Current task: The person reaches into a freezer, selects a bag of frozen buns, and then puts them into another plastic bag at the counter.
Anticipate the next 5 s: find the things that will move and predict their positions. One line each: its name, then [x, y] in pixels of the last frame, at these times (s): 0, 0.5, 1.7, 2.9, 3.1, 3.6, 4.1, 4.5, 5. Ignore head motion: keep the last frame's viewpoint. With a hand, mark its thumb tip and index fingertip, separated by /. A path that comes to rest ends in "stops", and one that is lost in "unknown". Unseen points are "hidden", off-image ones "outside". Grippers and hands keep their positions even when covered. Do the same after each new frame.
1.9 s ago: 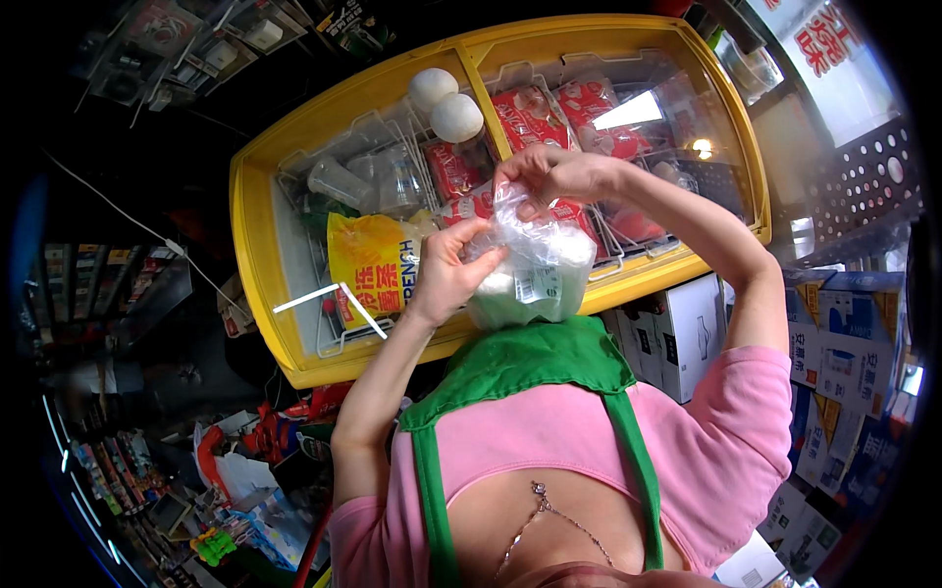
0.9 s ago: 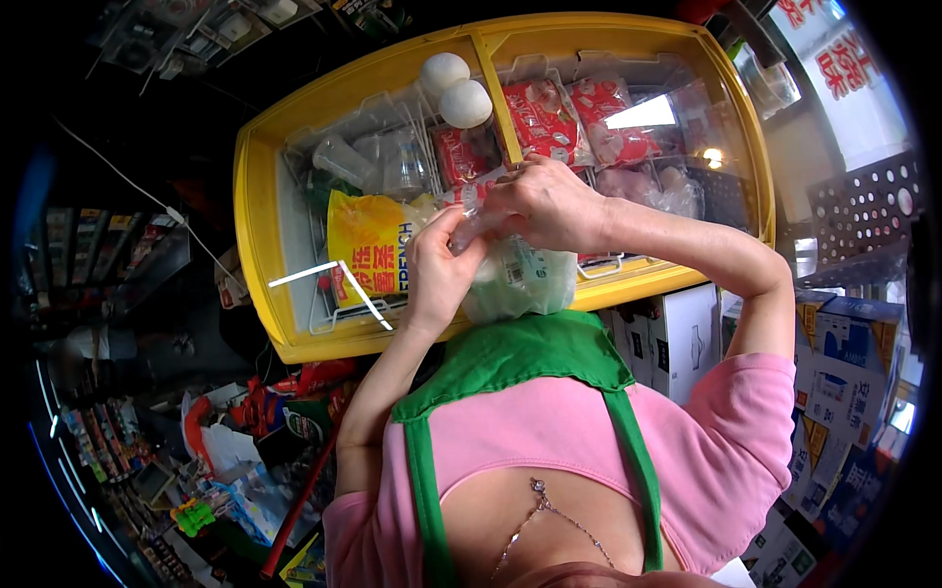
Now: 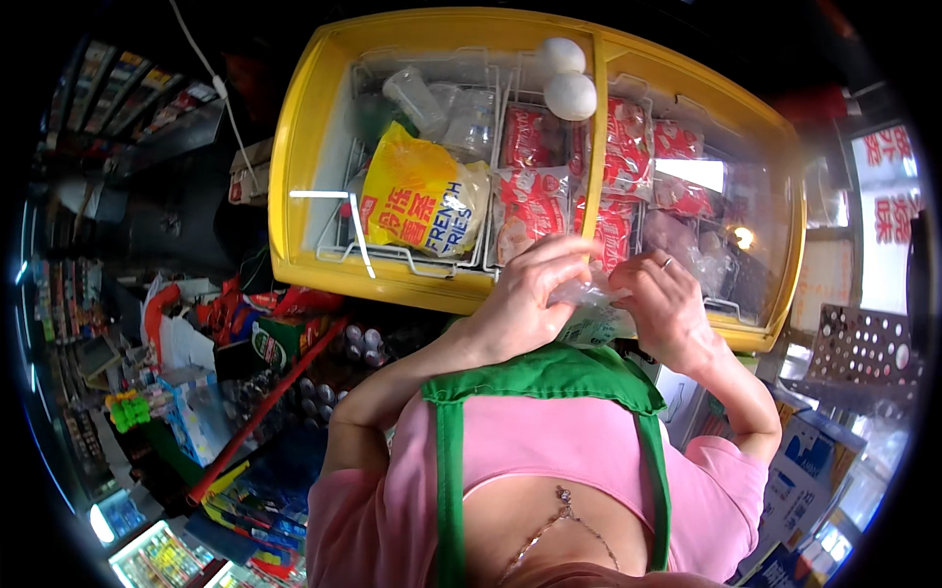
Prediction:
labeled pack of white buns: [592, 312] [559, 297] [582, 289] [542, 304] [500, 318] [400, 420] [355, 442] [384, 431] [362, 389]
left hand: [574, 293]/[588, 278] [542, 269]/[547, 255] [532, 263]/[538, 222] [555, 289]/[549, 254] [510, 300]/[501, 262] [407, 401]/[383, 374] [360, 424]/[349, 408] [383, 448]/[384, 452] [362, 398]/[365, 404]
right hand: [631, 299]/[622, 287] [587, 281]/[595, 257] [554, 263]/[576, 243] [573, 267]/[569, 246] [512, 268]/[508, 254] [380, 394]/[365, 393] [342, 446]/[317, 437] [338, 305]/[322, 305] [294, 264]/[280, 259]

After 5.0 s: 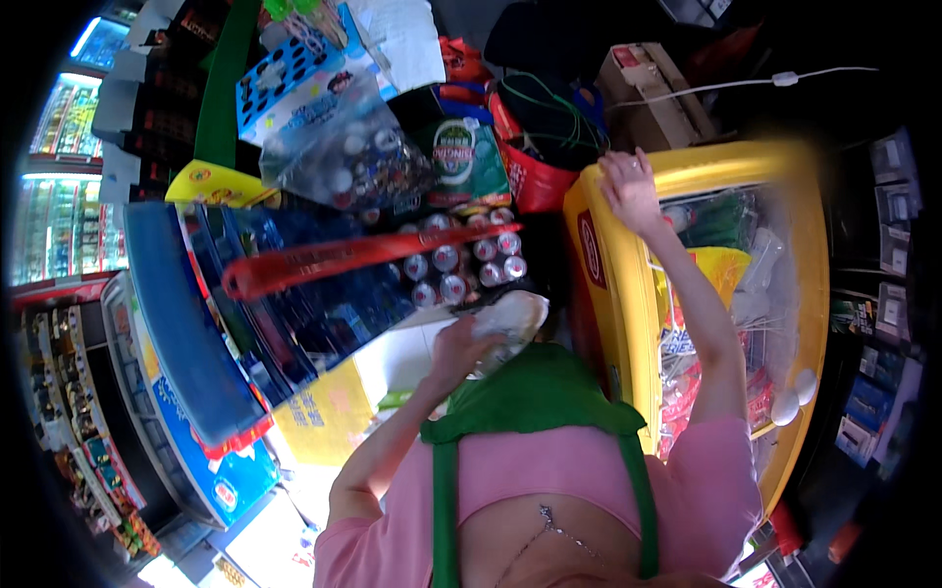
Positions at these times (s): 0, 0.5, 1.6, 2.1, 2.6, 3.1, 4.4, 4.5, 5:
labeled pack of white buns: [505, 326] [524, 181] [466, 41] stops
red plastic carrier bag: outside outside outside outside outside [372, 3] [380, 2] outside outside
left hand: [501, 336]/[482, 332] [513, 176]/[511, 177] [461, 35]/[442, 44] [464, 41]/[448, 45] stops
right hand: [604, 182]/[603, 160] [596, 183]/[601, 161] [601, 203]/[604, 177] outside outside outside outside outside outside

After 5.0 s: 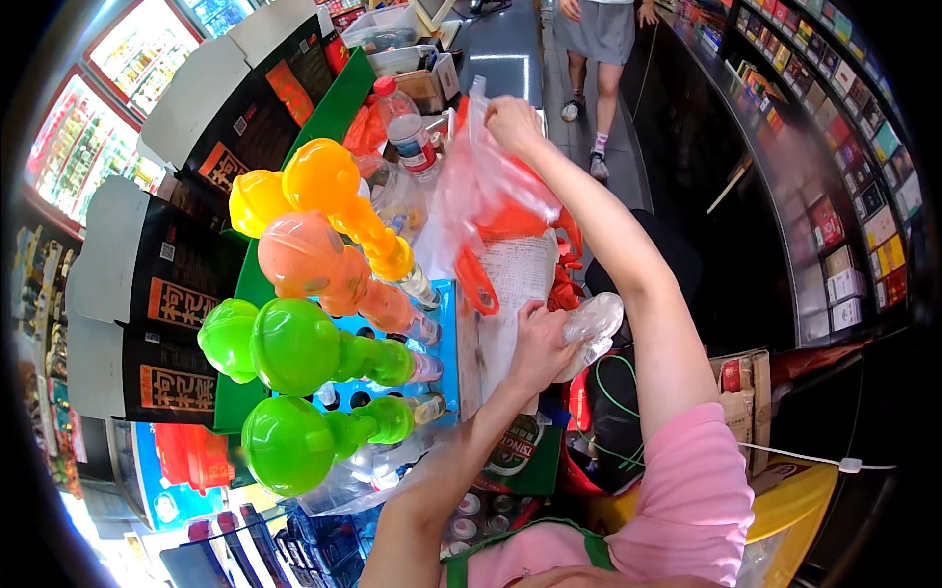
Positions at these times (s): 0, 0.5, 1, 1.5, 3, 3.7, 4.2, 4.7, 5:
labeled pack of white buns: [589, 332] [589, 330] [588, 328] [587, 329] [639, 396] outside outside outside outside
clear plastic carrier bag: [486, 176] [485, 167] [486, 136] [504, 165] outside outside stops
left hand: [587, 337]/[567, 329] [587, 337]/[568, 327] [585, 332]/[567, 326] [587, 330]/[568, 323] [656, 376]/[642, 347] unknown
right hand: [491, 114]/[485, 113] [482, 106]/[478, 99] [515, 89]/[482, 64] [546, 115]/[528, 86] outside unknown

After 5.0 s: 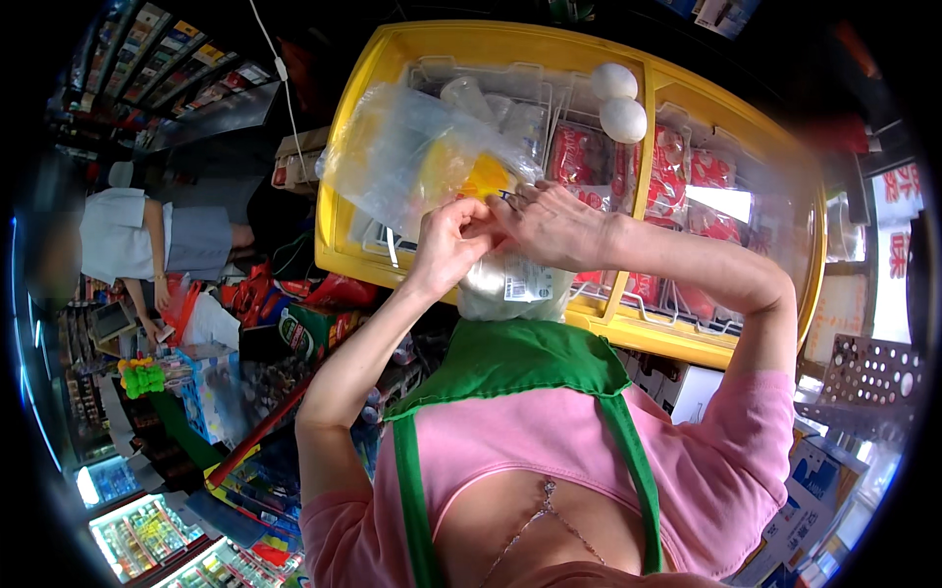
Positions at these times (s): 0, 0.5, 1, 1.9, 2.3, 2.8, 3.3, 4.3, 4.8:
labeled pack of white buns: [515, 279] [531, 278] [601, 259] [487, 225] [460, 183] [479, 264] [456, 280] [538, 243] [582, 212]
clear plastic carrier bag: [419, 156] [419, 156] [419, 156] [374, 166] [371, 194] [432, 295] [431, 289] [531, 222] [589, 191]
left hand: [500, 238]/[499, 225] [441, 213]/[441, 209] [445, 240]/[409, 209] [386, 227]/[387, 221] [387, 245]/[384, 241] [413, 223]/[390, 203] [456, 181]/[444, 190] [484, 150]/[513, 149] [544, 131]/[564, 64]
right hand: [511, 245]/[512, 213] [539, 263]/[548, 244] [648, 231]/[645, 233] [572, 190]/[546, 191] [538, 169]/[516, 165] [538, 209]/[518, 211] [480, 250]/[466, 247] [523, 209]/[525, 197] [587, 174]/[604, 162]

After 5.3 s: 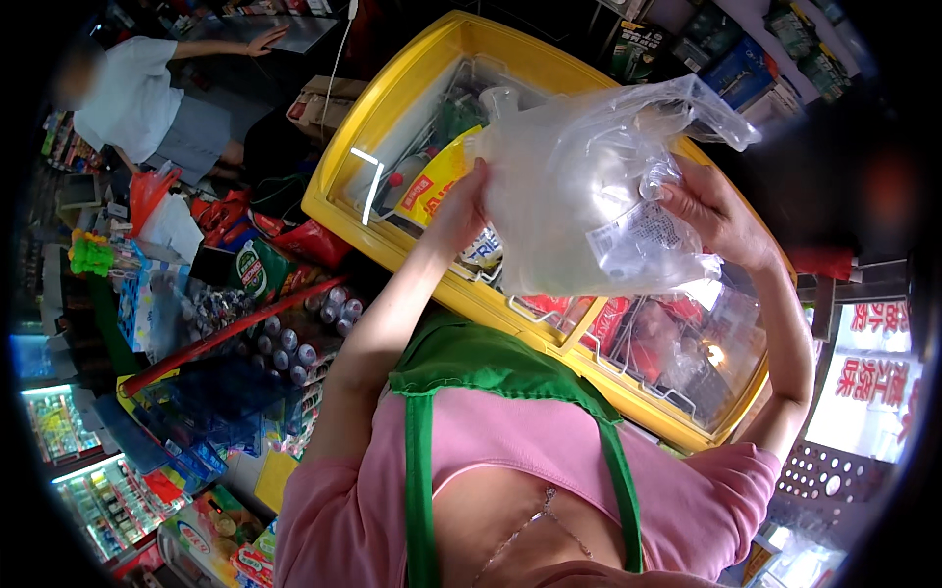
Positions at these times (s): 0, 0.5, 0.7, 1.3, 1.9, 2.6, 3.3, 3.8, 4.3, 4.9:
labeled pack of white buns: [633, 213] [630, 187] [602, 192] [566, 172] [522, 239] [469, 238] [453, 257] [455, 261] [450, 261] [447, 256]
clear plastic carrier bag: [589, 191] [547, 162] [549, 179] [523, 169] [501, 238] [455, 216] [467, 234] [473, 246] [468, 248] [463, 240]
left hand: [472, 157]/[505, 155] [438, 136]/[479, 133] [455, 116]/[491, 113] [445, 237]/[476, 223] [423, 283]/[420, 255] [580, 171]/[580, 173] [451, 210]/[459, 144] [451, 207]/[456, 161] [438, 200]/[446, 178] [423, 193]/[435, 182]
right hand: [658, 193]/[651, 190] [666, 173]/[650, 133] [640, 153]/[625, 142] [633, 123]/[617, 124] [529, 189]/[534, 203] [498, 210]/[477, 190] [439, 203]/[434, 196] [441, 200]/[430, 197] [458, 222]/[443, 198] [474, 208]/[456, 193]

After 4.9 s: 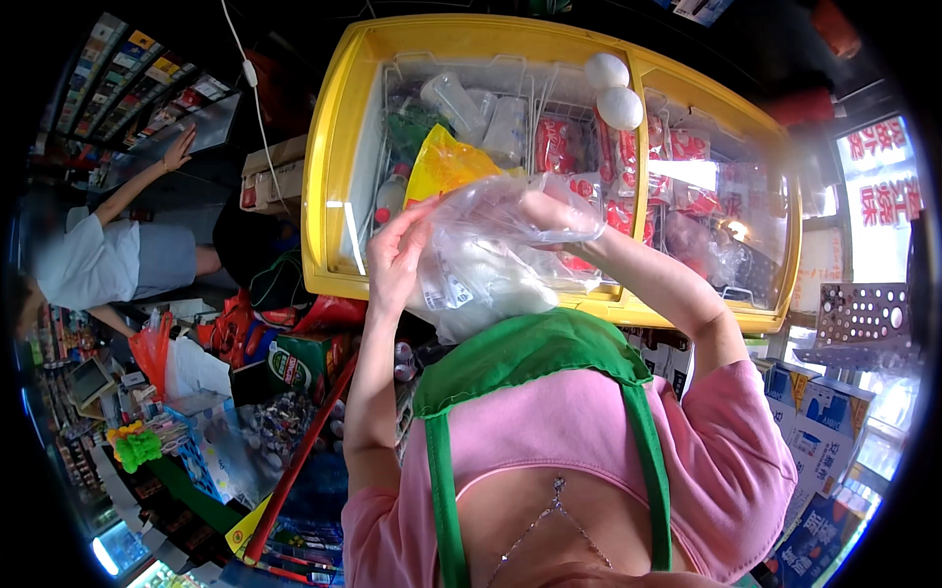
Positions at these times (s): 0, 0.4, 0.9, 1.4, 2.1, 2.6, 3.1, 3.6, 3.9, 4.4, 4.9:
labeled pack of white buns: [486, 276] [487, 284] [480, 270] [531, 271] [533, 303] [540, 314] [554, 285] [536, 288] [539, 301] [519, 284] [509, 311]
clear plastic carrier bag: [493, 253] [501, 260] [493, 254] [520, 269] [527, 302] [540, 315] [550, 285] [536, 288] [539, 301] [518, 279] [508, 307]
left hand: [431, 225]/[436, 208] [446, 233]/[439, 224] [487, 256]/[467, 196] [436, 276]/[449, 278] [438, 248]/[461, 282] [502, 302]/[506, 269] [527, 247]/[539, 272] [529, 272]/[545, 267] [510, 275]/[536, 263] [478, 283]/[481, 284] [458, 291]/[474, 299]
right hand: [490, 218]/[462, 209] [524, 261]/[505, 237] [573, 247]/[595, 241] [634, 271]/[633, 247] [596, 263]/[590, 285] [503, 289]/[499, 268] [536, 236]/[546, 236] [547, 222]/[531, 214] [524, 261]/[499, 253] [565, 226]/[558, 217] [529, 260]/[543, 284]

